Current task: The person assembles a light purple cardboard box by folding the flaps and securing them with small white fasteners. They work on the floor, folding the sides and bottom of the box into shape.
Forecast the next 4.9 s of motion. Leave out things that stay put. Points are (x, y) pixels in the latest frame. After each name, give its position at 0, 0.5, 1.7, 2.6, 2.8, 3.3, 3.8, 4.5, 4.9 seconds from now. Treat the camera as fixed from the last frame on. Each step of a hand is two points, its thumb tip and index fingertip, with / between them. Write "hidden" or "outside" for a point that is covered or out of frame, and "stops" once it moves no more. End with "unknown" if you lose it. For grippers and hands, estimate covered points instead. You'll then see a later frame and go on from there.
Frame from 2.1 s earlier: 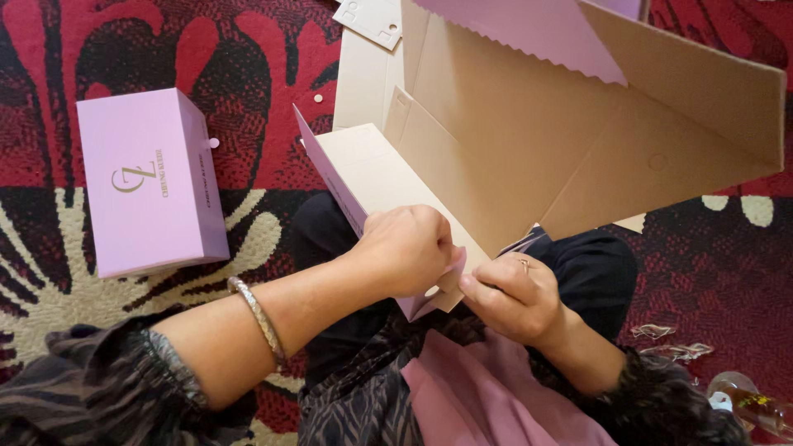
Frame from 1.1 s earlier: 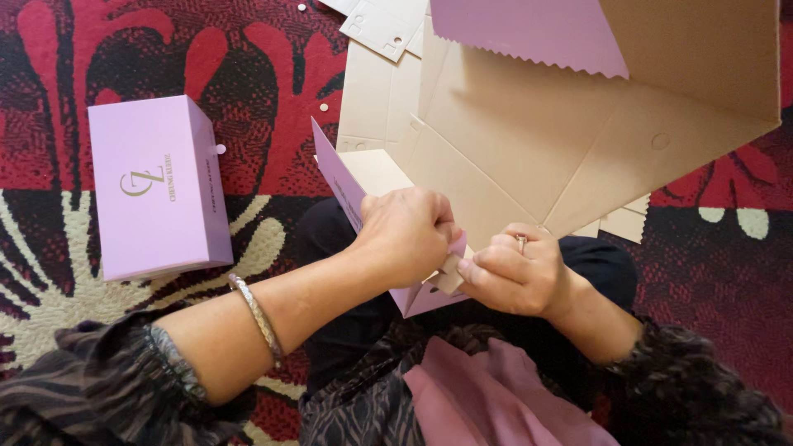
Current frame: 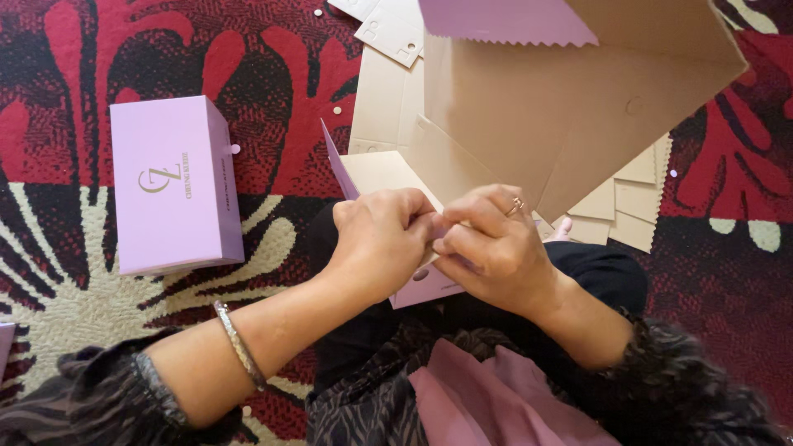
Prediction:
partly folded light purple cardboard box: (514, 136) (513, 132) (518, 158) (519, 158) (512, 153) (512, 155) (519, 163) (506, 127) (482, 120)
left hand: (439, 216)/(429, 230) (431, 214)/(418, 223) (442, 233)/(426, 247) (437, 226)/(425, 237) (439, 231)/(425, 242) (438, 230)/(424, 247) (431, 229)/(420, 241) (441, 206)/(427, 220) (439, 199)/(415, 210)
right hand: (439, 251)/(452, 246) (433, 237)/(442, 228) (433, 272)/(448, 264) (446, 260)/(452, 260) (443, 262)/(449, 267) (437, 261)/(444, 256) (442, 269)/(447, 260) (462, 249)/(448, 230) (449, 229)/(442, 216)

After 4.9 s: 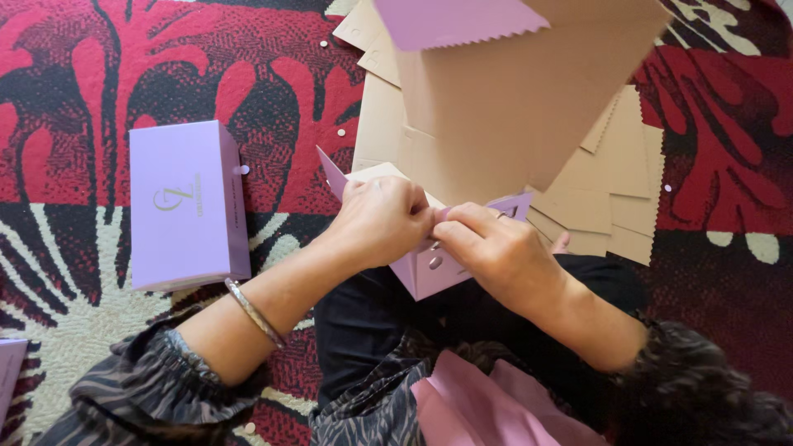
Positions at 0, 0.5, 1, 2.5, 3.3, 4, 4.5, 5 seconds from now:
partly folded light purple cardboard box: (477, 139) (483, 138) (467, 136) (472, 134) (461, 135) (497, 154) (464, 124) (472, 128)
left hand: (439, 213)/(416, 225) (442, 214)/(427, 222) (447, 218)/(435, 230) (440, 213)/(428, 225) (432, 209)/(429, 222) (425, 253)/(420, 235) (430, 226)/(432, 213) (462, 232)/(469, 218)
right hand: (449, 242)/(442, 229) (449, 253)/(455, 245) (449, 257)/(452, 255) (458, 254)/(446, 244) (438, 246)/(437, 243) (428, 246)/(443, 224) (439, 219)/(451, 199) (491, 237)/(487, 234)

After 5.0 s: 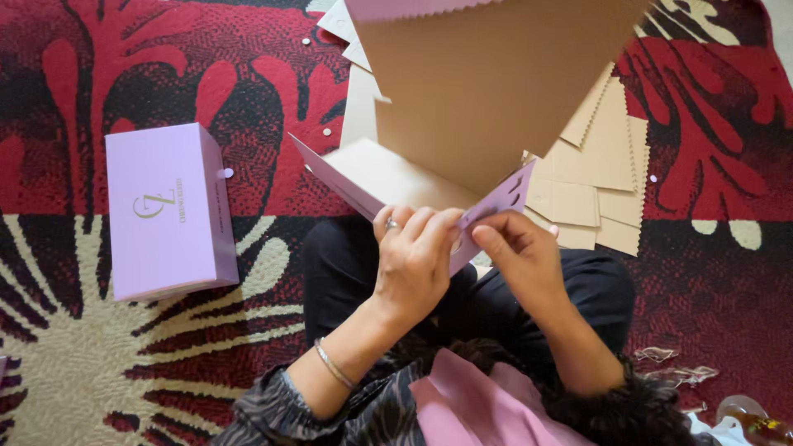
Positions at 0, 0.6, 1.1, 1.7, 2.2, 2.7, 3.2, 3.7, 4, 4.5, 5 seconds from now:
partly folded light purple cardboard box: (458, 124) (453, 94) (445, 109) (440, 112) (438, 115) (435, 117) stops
left hand: (452, 229)/(459, 216) (442, 182)/(450, 176) (436, 200)/(430, 200) (428, 202)/(421, 199) (425, 193)/(418, 196) (428, 196)/(425, 199) (418, 199)/(422, 202) (424, 194)/(426, 197) (435, 191)/(427, 197) (435, 185)/(431, 191) (440, 187)/(432, 196)
right hand: (482, 233)/(478, 230) (443, 170)/(444, 183) (434, 183)/(428, 197) (424, 195)/(421, 199) (426, 195)/(423, 205) (427, 199)/(422, 211) (429, 200)/(428, 208) (430, 198)/(430, 208) (429, 196)/(428, 205) (427, 194)/(425, 205) (428, 200)/(428, 212)

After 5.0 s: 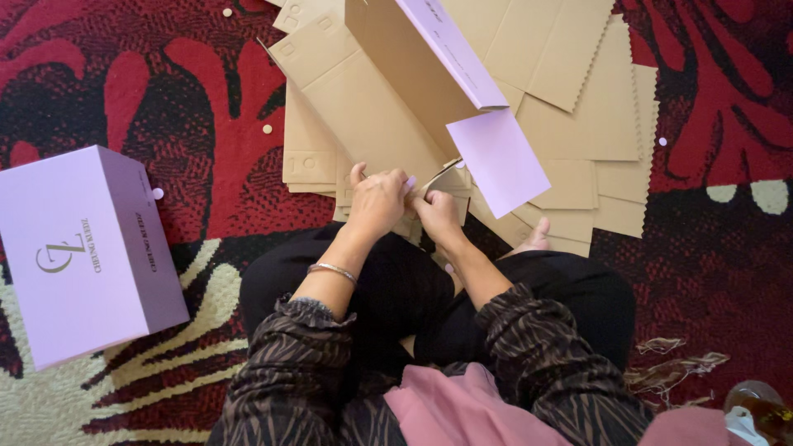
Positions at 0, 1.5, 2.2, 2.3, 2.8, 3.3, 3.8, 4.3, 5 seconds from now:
partly folded light purple cardboard box: (399, 94) (391, 107) (395, 107) (396, 105) (409, 98) (398, 97) (389, 100) (380, 99) (381, 101)
left hand: (414, 173)/(406, 183) (404, 183)/(403, 187) (411, 184)/(407, 186) (406, 190)/(409, 184) (400, 201)/(413, 194) (404, 209)/(413, 187) (398, 190)/(407, 189) (405, 204)/(393, 195) (398, 201)/(397, 200)
right hand: (402, 189)/(404, 201) (393, 195)/(400, 201) (395, 189)/(392, 198) (394, 191)/(391, 196) (401, 186)/(396, 186) (399, 187)/(395, 190) (392, 188)/(395, 189) (391, 188)/(391, 189) (408, 198)/(406, 190)

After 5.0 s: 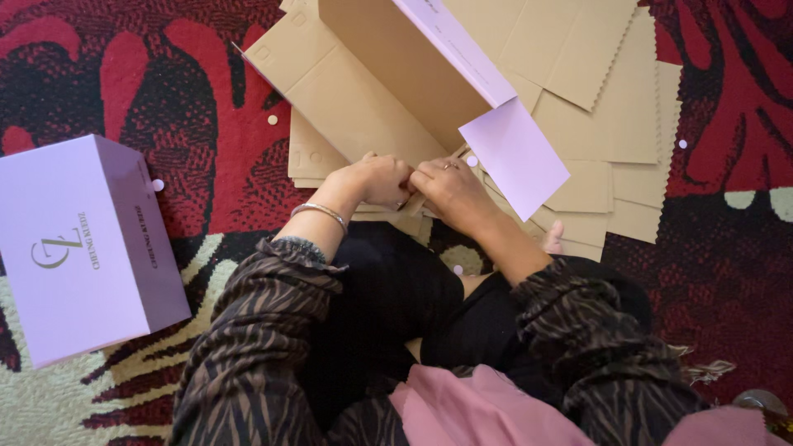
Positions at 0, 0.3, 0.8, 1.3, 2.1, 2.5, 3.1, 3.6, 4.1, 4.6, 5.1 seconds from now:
partly folded light purple cardboard box: (390, 92) (393, 91) (402, 89) (407, 89) (420, 87) (435, 85) stops
left hand: (405, 196)/(403, 195) (409, 201)/(409, 200) (416, 200)/(404, 202) (415, 204)/(402, 198) (406, 214)/(408, 205) (407, 201)/(412, 199) (408, 204)/(417, 201) (403, 203)/(417, 193) (408, 197)/(411, 196) (407, 193)/(412, 198) (403, 203)/(409, 200)
right hand: (416, 194)/(415, 186) (425, 195)/(418, 187) (409, 212)/(408, 204) (415, 209)/(414, 200) (406, 205)/(407, 201) (411, 197)/(412, 192) (410, 198)/(410, 194) (404, 188)/(404, 184) (415, 199)/(413, 192) (408, 197)/(412, 193) (408, 210)/(412, 193)

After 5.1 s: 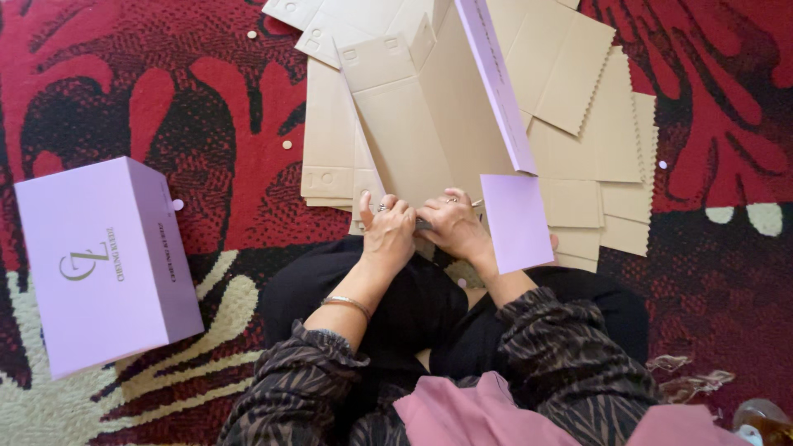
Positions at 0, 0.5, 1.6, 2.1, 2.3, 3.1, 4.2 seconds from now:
partly folded light purple cardboard box: (436, 114) (437, 113) (414, 107) (401, 119) (400, 109) (436, 110) (450, 144)
left hand: (406, 224)/(411, 221) (406, 223)/(412, 222) (430, 215)/(427, 215) (383, 193)/(382, 162) (338, 169)/(315, 148) (335, 172)/(324, 154) (452, 239)/(457, 220)
right hand: (411, 229)/(415, 213) (408, 217)/(417, 216) (437, 211)/(430, 209) (429, 220)/(417, 195) (475, 173)/(466, 167) (452, 187)/(444, 182) (488, 155)/(497, 127)

